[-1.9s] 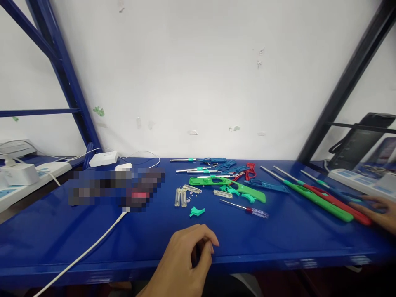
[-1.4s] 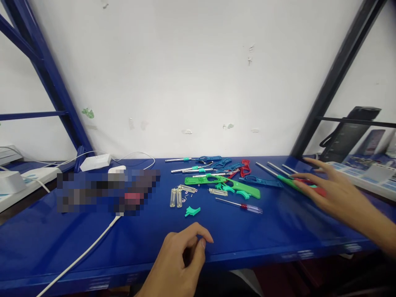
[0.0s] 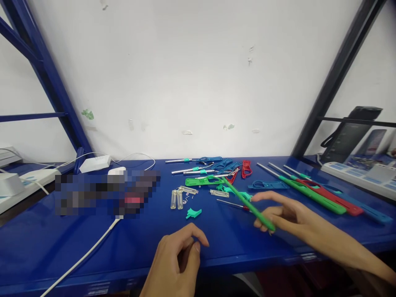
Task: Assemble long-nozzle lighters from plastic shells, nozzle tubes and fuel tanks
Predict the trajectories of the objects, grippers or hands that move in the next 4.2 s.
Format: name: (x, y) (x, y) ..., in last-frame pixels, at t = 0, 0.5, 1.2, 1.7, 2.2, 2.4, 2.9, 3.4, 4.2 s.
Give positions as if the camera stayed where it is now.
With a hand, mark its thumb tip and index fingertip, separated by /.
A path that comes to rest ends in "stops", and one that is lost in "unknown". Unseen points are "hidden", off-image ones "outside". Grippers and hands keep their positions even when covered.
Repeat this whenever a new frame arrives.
green lighter shell half: (249, 205) (229, 222) (229, 223) (224, 224) (223, 216) stops
clear plastic fuel tank: (220, 193) (220, 193) (220, 193) (220, 193) (220, 193) (220, 193) (215, 197) (213, 199) (213, 199)
left hand: (203, 240)/(206, 251) (198, 244)/(206, 245) (188, 222)/(198, 211) (185, 220)/(195, 211) (173, 224)/(190, 209) (167, 231)/(188, 209) (167, 230)/(189, 210) (172, 221)/(188, 208) (183, 217)/(190, 212)
right hand: (261, 213)/(250, 201) (243, 228)/(233, 227) (257, 194)/(254, 191) (228, 224)/(225, 220) (230, 206)/(223, 205) (221, 194)/(221, 193) (216, 198)/(220, 199) (223, 164)/(222, 158) (223, 172)/(220, 166)

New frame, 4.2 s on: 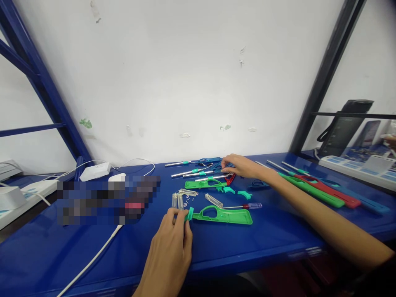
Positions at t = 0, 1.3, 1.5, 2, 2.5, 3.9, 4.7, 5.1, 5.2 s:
green lighter shell half: (225, 215) (225, 215) (225, 215) (225, 215) (225, 215) (225, 215) (217, 226) (212, 240) (211, 241)
metal nozzle tube with teal collar and wires: (210, 177) (201, 197) (199, 219) (182, 204) (190, 214) (197, 228) (186, 215) stops
teal plastic trigger: (190, 214) hidden hidden (173, 225) stops
left hand: (185, 221)/(191, 215) (184, 218)/(183, 196) (194, 224)/(201, 209) (169, 215)/(177, 208) (174, 222)/(184, 216) (191, 233)/(201, 225) (178, 222)/(187, 216) stops
right hand: (223, 173)/(219, 167) (217, 183)/(218, 190) (214, 201)/(220, 213) (237, 201)/(237, 202) (248, 222)/(249, 208) (226, 222)/(221, 218) (240, 221)/(240, 215) (232, 258)/(222, 243) (229, 274)/(218, 254)

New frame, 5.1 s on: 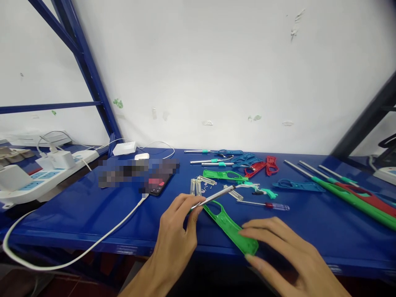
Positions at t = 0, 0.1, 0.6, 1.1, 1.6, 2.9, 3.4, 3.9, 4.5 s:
green lighter shell half: (231, 228) (230, 229) (226, 219) (206, 213) (205, 217) (236, 202) stops
green lighter shell half: (225, 175) (225, 175) (225, 175) (225, 175) (225, 175) (224, 172) (238, 174) (293, 254) (239, 229)
metal nozzle tube with teal collar and wires: (208, 199) (207, 199) (208, 199) (208, 198) (197, 190) (198, 188) (195, 185) (197, 185) (201, 190)
left hand: (198, 206)/(208, 202) (198, 205)/(208, 202) (198, 205)/(208, 201) (198, 205)/(207, 201) (185, 198)/(194, 194) (190, 197)/(194, 192) (188, 195)/(188, 190) (189, 197)/(189, 191) (192, 199)/(195, 194)
right hand: (249, 249)/(239, 232) (244, 263)/(234, 242) (239, 256)/(234, 235) (261, 230)/(257, 229) (220, 252)/(206, 228) (242, 175)/(243, 176) (268, 165)/(265, 164) (235, 217)/(232, 223) (214, 213)/(211, 215)

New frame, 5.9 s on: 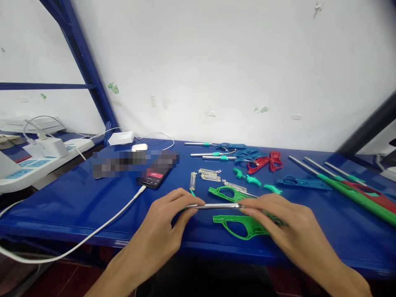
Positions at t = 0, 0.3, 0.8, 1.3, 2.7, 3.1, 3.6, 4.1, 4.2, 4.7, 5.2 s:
metal nozzle tube with teal collar and wires: (207, 206) (208, 206) (213, 207) (210, 206) (198, 217) (192, 221) (187, 223) stops
left hand: (195, 205)/(207, 206) (196, 206)/(209, 207) (197, 208)/(211, 207) (196, 208)/(211, 205) (186, 214)/(201, 216) (178, 218)/(193, 222) (195, 226)/(207, 215) (208, 225)/(220, 225) stops
right hand: (247, 210)/(238, 207) (254, 210)/(240, 207) (254, 210)/(245, 211) (259, 220)/(239, 205) (243, 218)/(228, 217) (243, 223)/(221, 221) (243, 225)/(218, 219) (238, 227)/(221, 222) (237, 227)/(221, 223) (239, 224)/(221, 222) (234, 225)/(221, 221)

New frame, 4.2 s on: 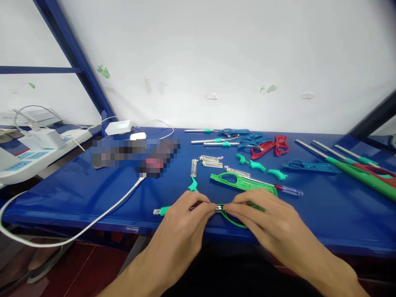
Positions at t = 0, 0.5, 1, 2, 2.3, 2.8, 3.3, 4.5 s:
left hand: (210, 210)/(221, 210) (209, 210)/(220, 208) (208, 209)/(220, 209) (209, 211)/(219, 211) (209, 210)/(217, 214) stops
right hand: (240, 212)/(223, 208) (241, 209)/(223, 207) (237, 209)/(223, 206) (253, 220)/(244, 202) (258, 223)/(252, 216) (264, 214)/(256, 211) (258, 214)/(253, 211) (262, 202)/(249, 211)

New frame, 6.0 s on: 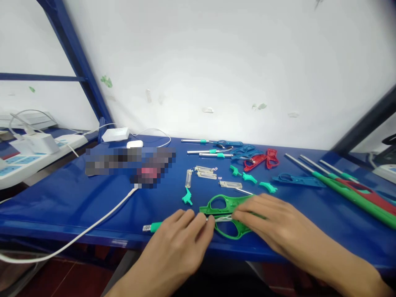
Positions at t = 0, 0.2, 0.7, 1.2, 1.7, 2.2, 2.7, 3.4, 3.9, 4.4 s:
left hand: (200, 229)/(214, 220) (203, 231)/(214, 222) (205, 232)/(216, 219) (204, 231)/(215, 218) (206, 232)/(216, 220) (207, 227)/(216, 219) (196, 226)/(216, 219) (204, 238)/(226, 223) (209, 238)/(225, 220) (215, 238)/(225, 219)
right hand: (249, 217)/(233, 222) (263, 223)/(233, 221) (260, 226)/(244, 219) (266, 228)/(251, 227) (261, 227)/(249, 225) (257, 229)/(248, 223) (258, 231)/(245, 227) (259, 233)/(246, 229) (259, 234)/(246, 228) (259, 236)/(248, 221)

